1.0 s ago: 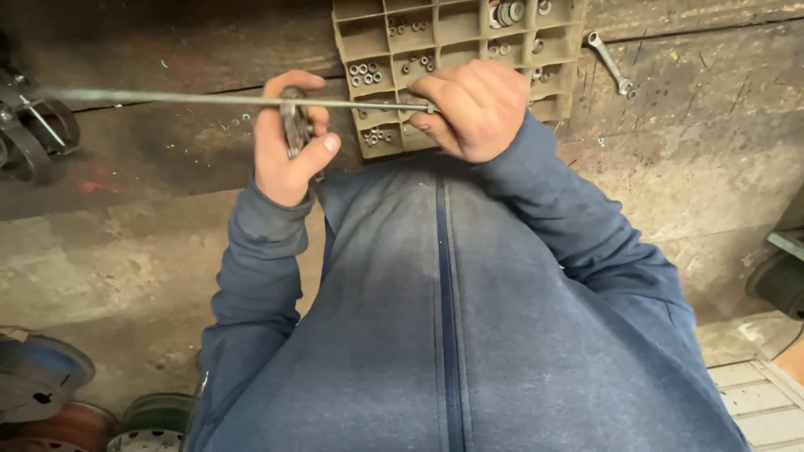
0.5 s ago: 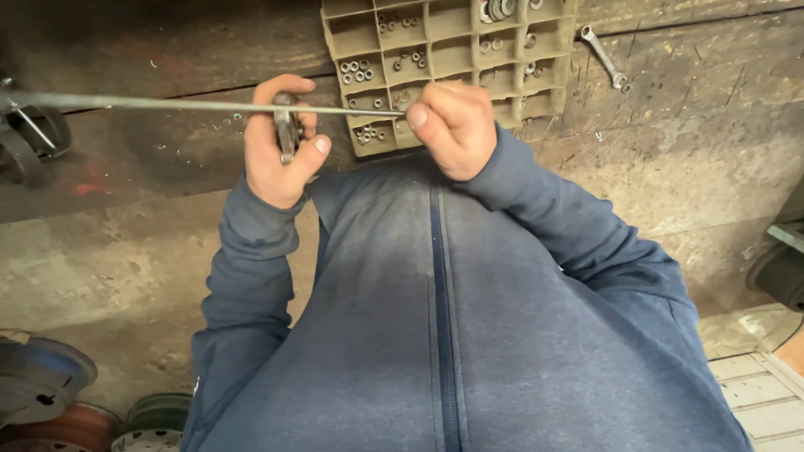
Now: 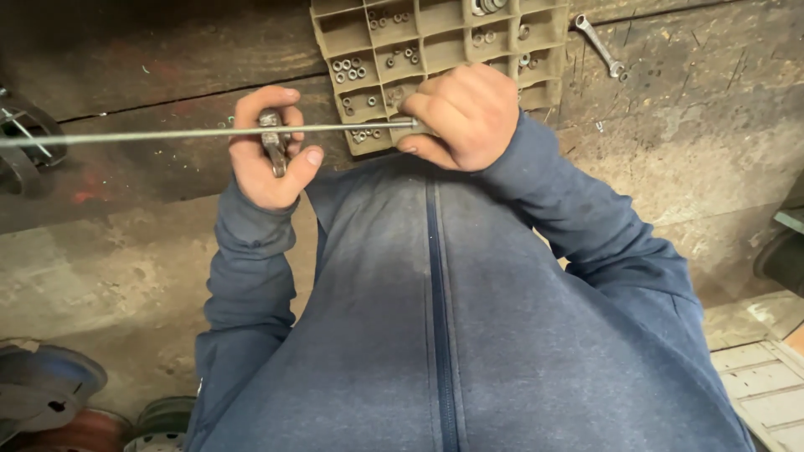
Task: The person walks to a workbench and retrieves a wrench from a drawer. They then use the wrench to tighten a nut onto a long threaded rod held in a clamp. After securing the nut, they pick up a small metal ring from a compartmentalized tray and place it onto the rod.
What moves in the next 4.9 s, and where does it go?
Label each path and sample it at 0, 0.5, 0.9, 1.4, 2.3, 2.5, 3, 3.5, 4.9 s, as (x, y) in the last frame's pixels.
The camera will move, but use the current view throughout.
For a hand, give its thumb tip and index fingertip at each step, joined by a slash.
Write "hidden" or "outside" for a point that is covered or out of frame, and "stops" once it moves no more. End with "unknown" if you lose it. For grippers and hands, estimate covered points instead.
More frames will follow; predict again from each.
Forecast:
long threaded rod: (207, 132) (203, 180) (228, 107) (256, 104) (241, 94) (243, 91) (285, 94) (227, 120) (297, 110)
metal locking pliers: (274, 143) (290, 161) (287, 147) (303, 154) (306, 134) (307, 133) (310, 130) (285, 152) (299, 138)
small silver wrench: (601, 46) (601, 46) (596, 39) (593, 34) (482, 78) (471, 87) (467, 96) (426, 151) (444, 147)
small steel hex nut: (415, 123) (410, 112) (408, 104) (428, 139) (432, 140) (431, 146) (429, 161) (427, 176) (437, 180)
left hand: (319, 148)/(287, 99) (321, 146)/(297, 107) (315, 142)/(293, 92) (331, 157)/(327, 104) (340, 154)/(335, 102) (342, 156)/(337, 103) (339, 156)/(339, 105) (319, 165)/(312, 100) (331, 165)/(338, 99)
right hand: (396, 141)/(413, 107) (422, 119)/(440, 154) (596, 5)/(598, 12) (584, 44)/(597, 37) (462, 119)/(441, 110) (462, 125)/(441, 111) (455, 126)/(432, 115) (433, 186)/(430, 169) (437, 186)/(440, 159)

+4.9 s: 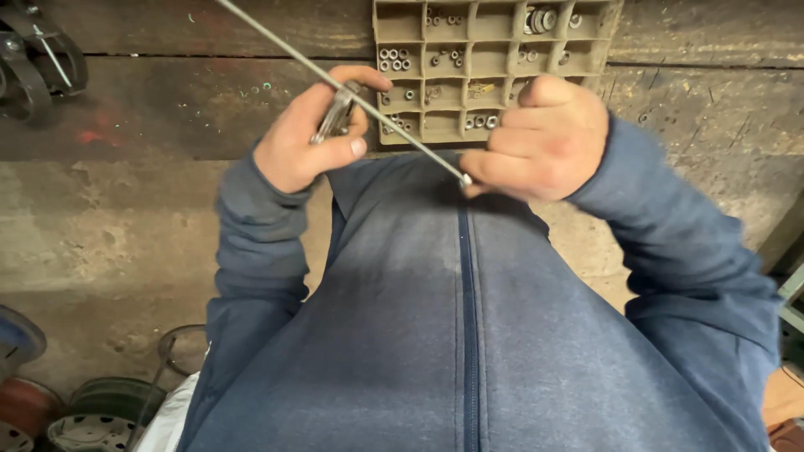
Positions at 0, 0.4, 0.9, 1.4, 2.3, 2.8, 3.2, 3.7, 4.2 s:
long threaded rod: (337, 85) (250, 95) (265, 143) (337, 75) (238, 81) (234, 78) (237, 75) (240, 74) (265, 19)
metal locking pliers: (334, 116) (365, 121) (337, 121) (336, 115) (322, 106) (313, 106) (318, 101) (313, 100) (307, 95)
small silver wrench: (492, 151) (474, 116) (482, 84) (488, 134) (497, 79) (494, 98) (499, 72) (575, 41) (695, 98)
small steel hex nut: (466, 181) (461, 109) (470, 55) (467, 150) hidden hidden hidden hidden hidden
left hand: (362, 148)/(379, 81) (382, 125)/(382, 70) (372, 115)/(344, 68) (361, 132)/(370, 76) (362, 118)/(341, 56) (354, 117)/(332, 55) (357, 115)/(335, 54) (353, 110)/(329, 54) (313, 51)/(299, 32)
right hand: (466, 187)/(473, 160) (483, 110)/(496, 103) (488, 99)/(457, 96) (493, 114)/(479, 106) (471, 92)/(472, 91) (472, 103)/(475, 81) (481, 77)/(484, 60) (558, 50)/(564, 29) (689, 99)/(715, 85)

